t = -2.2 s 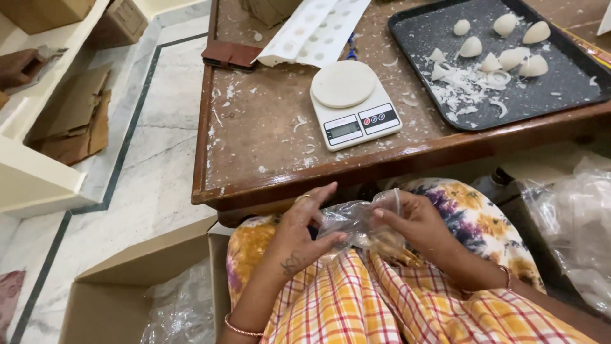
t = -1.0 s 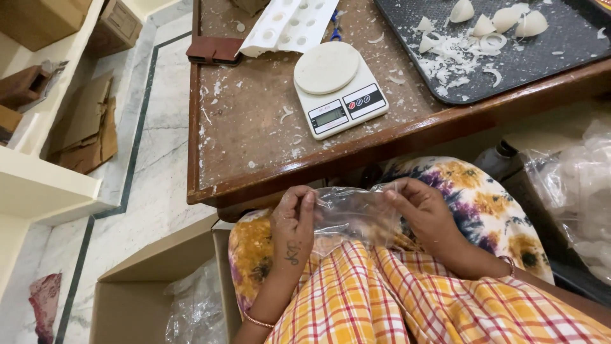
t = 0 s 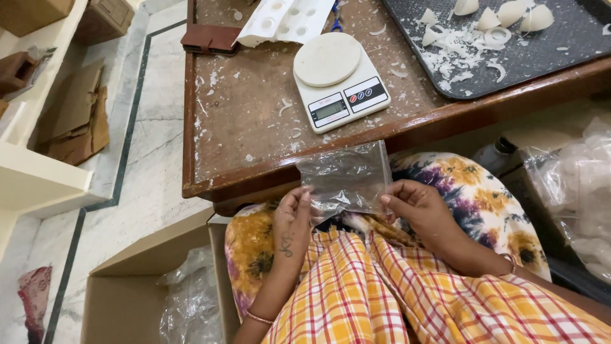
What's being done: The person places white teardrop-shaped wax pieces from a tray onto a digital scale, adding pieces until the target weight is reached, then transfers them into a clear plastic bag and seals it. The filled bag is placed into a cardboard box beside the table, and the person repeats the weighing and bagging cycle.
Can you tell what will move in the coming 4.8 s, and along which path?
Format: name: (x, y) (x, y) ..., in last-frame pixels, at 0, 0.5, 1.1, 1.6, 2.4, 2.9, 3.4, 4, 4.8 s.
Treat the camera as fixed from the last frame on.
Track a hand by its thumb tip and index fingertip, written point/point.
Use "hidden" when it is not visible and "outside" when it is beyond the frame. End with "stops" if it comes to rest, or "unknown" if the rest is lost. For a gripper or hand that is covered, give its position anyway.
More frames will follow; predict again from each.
clear plastic zip bag: (345, 181) (342, 185) (340, 187) (336, 186) (349, 194) (340, 201) (229, 142) (237, 138) (233, 143)
left hand: (305, 195)/(312, 190) (305, 198)/(294, 177) (312, 213)/(293, 172) (314, 217)/(279, 164) (373, 210)/(361, 211) (334, 207)/(331, 204) (216, 147)/(212, 150) (238, 126)/(239, 129) (245, 136)/(244, 140)
right hand: (386, 200)/(381, 200) (385, 201)/(381, 200) (386, 201)/(381, 202) (389, 198)/(379, 197) (373, 222)/(380, 219) (389, 198)/(386, 211) (381, 206)/(381, 217) (431, 160)/(431, 161) (422, 7)/(414, 17)

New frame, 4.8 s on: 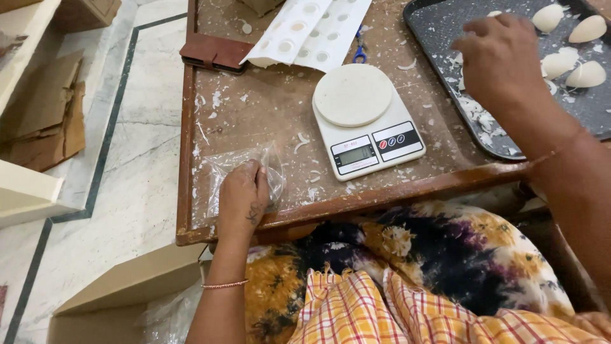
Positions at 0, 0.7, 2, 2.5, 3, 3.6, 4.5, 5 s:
short white teardrop wax piece: (537, 69) (537, 69) (537, 69) (537, 69) (537, 69) (537, 69) (537, 69) (520, 66)
right hand: (464, 48)/(452, 56) (456, 33)/(441, 21) (320, 194)/(321, 193) (386, 116)/(379, 116) (351, 143)/(339, 147) (328, 175)/(326, 173) (450, 116)/(446, 113) (495, 87)/(489, 84)

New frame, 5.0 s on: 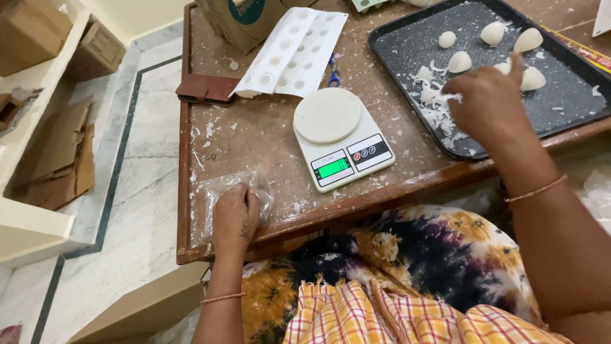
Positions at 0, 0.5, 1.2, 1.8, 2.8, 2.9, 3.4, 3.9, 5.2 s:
short white teardrop wax piece: (465, 79) (452, 78) (300, 124) stops
white teardrop wax piece: (459, 62) (459, 62) (459, 62) (450, 64) (301, 107) stops
small white egg-shaped wax piece: (447, 39) (447, 39) (447, 39) (447, 39) (447, 39) (447, 39) (402, 51) (312, 97) (312, 97)
plump white teardrop wax piece: (493, 33) (493, 33) (493, 33) (493, 33) (493, 33) (493, 33) (493, 33) (493, 33) (316, 128)
right hand: (450, 99)/(445, 96) (450, 88)/(448, 74) (312, 122)/(308, 109) (447, 77)/(451, 54) (352, 77)/(341, 63) (379, 60)/(377, 37) (404, 59)/(404, 40) (330, 95)/(319, 80) (317, 130)/(316, 118)

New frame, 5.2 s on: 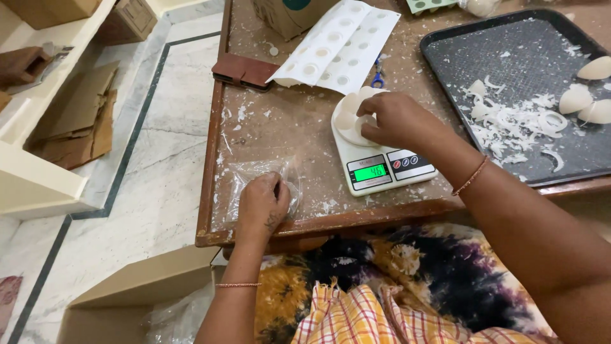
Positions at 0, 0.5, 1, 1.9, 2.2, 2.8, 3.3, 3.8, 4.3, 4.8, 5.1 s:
long cream teardrop wax piece: (596, 69) (596, 69) (581, 57) (375, 102) stops
wide white teardrop wax piece: (597, 112) (597, 112) (597, 112) (597, 112) (597, 112) (597, 112) (593, 109) (540, 108) (413, 115) (426, 135) (419, 119)
right hand: (365, 126)/(365, 113) (505, 69)/(522, 49) (546, 65)/(563, 38) (405, 106)/(407, 85) (430, 134)/(438, 110) (452, 140)/(447, 118) (583, 119)/(596, 98) (529, 116)/(541, 98) (402, 115)/(405, 106) (413, 143)/(424, 118) (408, 131)/(419, 108)

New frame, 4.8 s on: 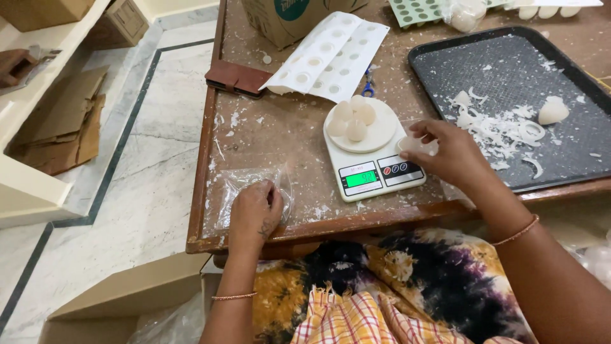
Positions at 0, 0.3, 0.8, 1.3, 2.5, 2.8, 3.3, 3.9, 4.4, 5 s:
small white egg-shaped wax piece: (357, 101) (357, 101) (357, 101) (357, 101) (357, 101) (357, 101) (362, 102) (416, 96) (533, 84) (533, 84)
wide white teardrop wax piece: (417, 146) (410, 131) (384, 128) stops
right hand: (405, 154)/(415, 130) (400, 143)/(410, 120) (436, 125)/(431, 118) (432, 151)/(430, 148) (437, 155)/(432, 152) (414, 121)/(413, 109) (364, 95)/(370, 91) (422, 93)/(426, 85) (444, 134)/(446, 122) (427, 158)/(419, 144)

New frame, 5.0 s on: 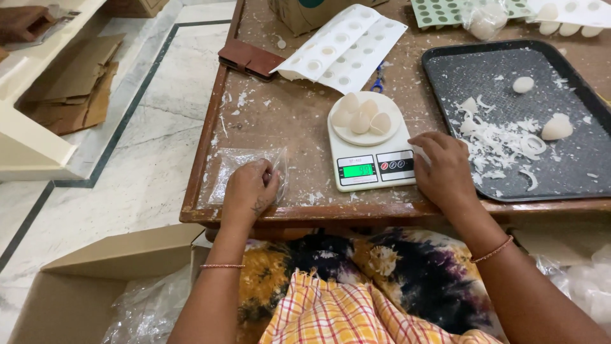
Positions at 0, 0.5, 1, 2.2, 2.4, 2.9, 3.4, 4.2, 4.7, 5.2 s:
clear plastic zip bag: (248, 172) (250, 172) (250, 174) (250, 173) (250, 173) (250, 174) (253, 167) (280, 169) (273, 154) (275, 153)
plump white teardrop wax piece: (360, 123) (360, 123) (360, 123) (360, 123) (360, 123) (360, 123) (360, 123) (360, 123) (360, 122) (326, 148)
small white wax fragment: (468, 125) (468, 125) (465, 126) (388, 116) stops
left hand: (278, 173)/(270, 175) (277, 172)/(270, 176) (278, 174)/(270, 177) (278, 173)/(271, 178) (278, 174)/(271, 178) (278, 175)/(271, 175) (271, 172)/(279, 165) (270, 177)/(278, 162) (272, 173)/(275, 157) (275, 178)/(278, 148)
right hand: (417, 157)/(411, 143) (417, 158)/(412, 144) (478, 126)/(462, 119) (403, 111)/(395, 105) (427, 98)/(417, 98) (432, 96)/(423, 100) (431, 96)/(423, 99) (315, 193)/(300, 183) (362, 131)/(363, 102) (325, 162)/(329, 141)

